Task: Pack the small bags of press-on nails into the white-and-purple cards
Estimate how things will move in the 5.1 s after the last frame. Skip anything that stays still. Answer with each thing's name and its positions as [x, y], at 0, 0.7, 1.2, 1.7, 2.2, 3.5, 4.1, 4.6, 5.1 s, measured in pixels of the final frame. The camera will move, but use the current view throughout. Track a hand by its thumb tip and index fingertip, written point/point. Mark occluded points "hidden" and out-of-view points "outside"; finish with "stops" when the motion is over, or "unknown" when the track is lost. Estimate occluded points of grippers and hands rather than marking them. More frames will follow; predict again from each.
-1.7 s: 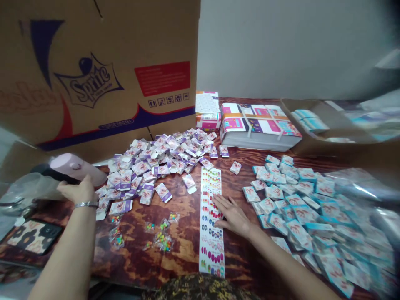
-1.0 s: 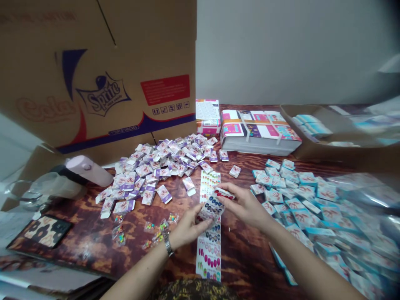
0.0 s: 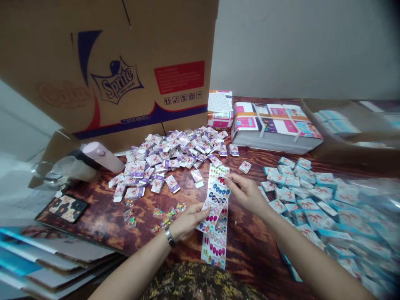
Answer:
colorful nail sticker sheet: [214, 204] [210, 211] [213, 212] [197, 222] [180, 206] [192, 194] [200, 214] hidden hidden
small clear bag of press-on nails: [171, 214] [171, 214] [171, 214] [171, 214] [170, 211] [189, 196] [196, 215] hidden hidden
white-and-purple card box: [173, 184] [173, 184] [173, 184] [173, 184] [173, 184] [180, 201] [186, 216] [192, 213] [196, 213]
left hand: [213, 210]/[218, 210] [209, 202]/[213, 203] [210, 207]/[214, 208] [197, 223]/[197, 216] [177, 225]/[182, 212] [184, 192]/[187, 197] [193, 203]/[198, 211] [195, 205]/[195, 198] [192, 218]/[197, 210]
right hand: [227, 182]/[222, 183] [216, 218]/[208, 218] [216, 205]/[211, 202] [205, 228]/[195, 222] [184, 209]/[180, 206] [198, 196]/[192, 196] [200, 217]/[195, 212] [199, 209]/[199, 204] [201, 211]/[198, 208]

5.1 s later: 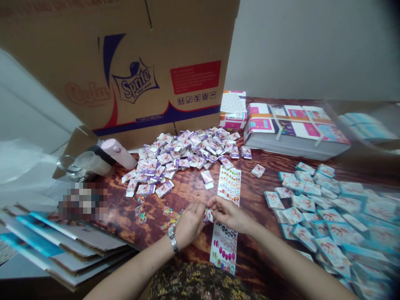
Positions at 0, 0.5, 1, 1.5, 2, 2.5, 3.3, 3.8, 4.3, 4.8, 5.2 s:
white-and-purple card box: [207, 214] [212, 210] [211, 211] [211, 207] [207, 208] [215, 215] hidden hidden hidden hidden hidden
colorful nail sticker sheet: hidden hidden hidden hidden hidden hidden [226, 219] [229, 216] [223, 214] [224, 217] [225, 210]
left hand: [203, 219]/[207, 211] [205, 219]/[213, 205] [210, 221]/[213, 208] [208, 217]/[212, 206] [203, 215]/[206, 201] [208, 211]/[208, 192] [218, 231]/[222, 218] [231, 231]/[225, 196] [226, 215]/[227, 213] [221, 214]/[226, 218] [225, 217]/[228, 214]
right hand: [212, 213]/[209, 209] [214, 208]/[207, 198] [214, 209]/[209, 204] [215, 209]/[212, 201] [212, 207]/[208, 204] [213, 213]/[209, 199] [232, 213]/[228, 196] [233, 208]/[234, 206] [230, 203]/[228, 187] [233, 190]/[229, 195] [232, 188]/[231, 195]

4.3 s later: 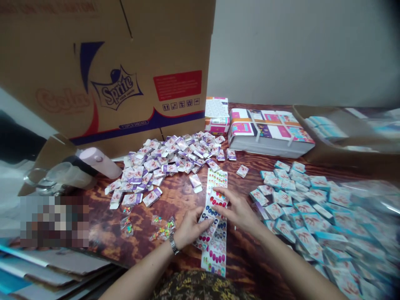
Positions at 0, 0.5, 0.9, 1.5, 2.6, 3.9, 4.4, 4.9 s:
left hand: [214, 218]/[215, 216] [208, 217]/[214, 220] [212, 220]/[215, 217] [209, 214]/[205, 221] [211, 216]/[208, 220] [207, 219]/[206, 223] [200, 204]/[202, 204] [207, 214]/[207, 209]
right hand: [216, 205]/[214, 190] [219, 192]/[216, 197] [218, 190]/[218, 197] [209, 207]/[205, 198] [213, 207]/[207, 202] [217, 191]/[214, 193] [212, 229]/[203, 228] [209, 216]/[202, 215]

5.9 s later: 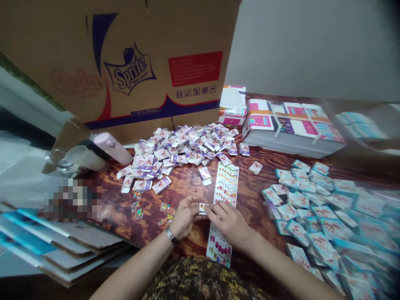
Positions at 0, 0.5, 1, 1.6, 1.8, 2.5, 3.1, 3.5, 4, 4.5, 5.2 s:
colorful nail sticker sheet: [203, 209] [192, 205] [191, 207] [189, 207] [187, 207] [182, 207] [191, 192] [191, 188] [200, 206] [200, 205] hidden
small clear bag of press-on nails: hidden [180, 212] [185, 206] [188, 209] [186, 204] [184, 207] [190, 193] [189, 190] [200, 210] [200, 207] hidden
white-and-purple card box: [161, 185] [161, 185] [161, 185] [161, 185] [161, 185] [161, 185] [170, 186] [182, 195] [190, 209] [192, 210] [197, 209]
left hand: [206, 207]/[202, 201] [178, 238]/[184, 224] [185, 211]/[186, 203] [191, 213]/[187, 203] [187, 212]/[186, 206] [177, 223]/[183, 218] [170, 190]/[171, 182] [180, 197]/[184, 191] [188, 200]/[187, 209] [188, 197]/[192, 204] [198, 219]/[198, 199]
right hand: [211, 215]/[205, 209] [198, 206]/[198, 209] [194, 201]/[193, 204] [197, 215]/[188, 209] [197, 210]/[190, 208] [187, 204]/[185, 205] [194, 195]/[189, 193] [195, 192]/[189, 188] [201, 206]/[201, 203] [201, 202]/[200, 201] [199, 203]/[202, 204]

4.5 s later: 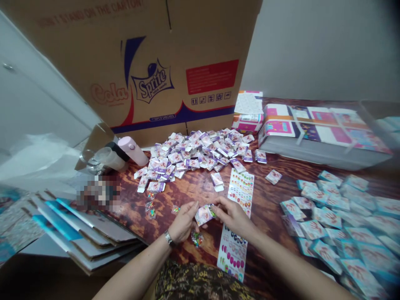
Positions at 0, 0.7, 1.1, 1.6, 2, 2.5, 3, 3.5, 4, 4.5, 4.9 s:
white-and-purple card box: [204, 215] [208, 215] [211, 212] [212, 210] [214, 210] [213, 210] [213, 215] [217, 212] [220, 213] [216, 211] [212, 212]
left hand: [201, 202]/[204, 210] [210, 225]/[211, 205] [207, 219]/[210, 204] [205, 217]/[211, 201] [206, 217]/[211, 201] [210, 218]/[214, 201] [216, 223]/[216, 209] [209, 220]/[216, 210] [211, 221]/[218, 212] [210, 218]/[216, 210] [208, 218]/[213, 204]
right hand: [213, 208]/[212, 206] [211, 209]/[214, 210] [214, 211]/[211, 213] [219, 219]/[209, 211] [219, 215]/[212, 206] [221, 216]/[213, 211] [219, 215]/[214, 210] [219, 214]/[214, 204] [220, 212]/[217, 207] [219, 211]/[215, 204] [217, 209]/[213, 205]

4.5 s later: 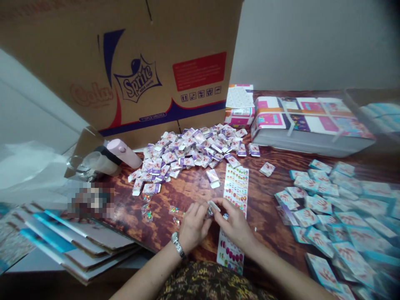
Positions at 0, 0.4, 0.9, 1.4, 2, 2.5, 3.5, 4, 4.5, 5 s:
white-and-purple card box: [286, 215] [286, 215] [286, 215] [286, 215] [286, 215] [286, 215] [297, 193] [280, 173] [282, 167] [284, 167]
white-and-purple card box: [212, 209] [208, 210] [207, 213] [209, 214] [228, 205] [287, 180] [284, 158] stops
left hand: [207, 217]/[212, 207] [205, 216]/[209, 202] [207, 219]/[206, 198] [210, 217]/[205, 196] [219, 210]/[216, 188] [228, 226]/[231, 210] [225, 237]/[230, 224] [226, 239]/[231, 226] stops
right hand: [214, 209]/[210, 202] [212, 207]/[208, 203] [213, 210]/[207, 208] [216, 215]/[210, 204] [224, 209]/[220, 196] [288, 189]/[288, 181] [302, 194]/[299, 194] [283, 183]/[285, 177] [290, 172]/[292, 165] [287, 185]/[284, 176]

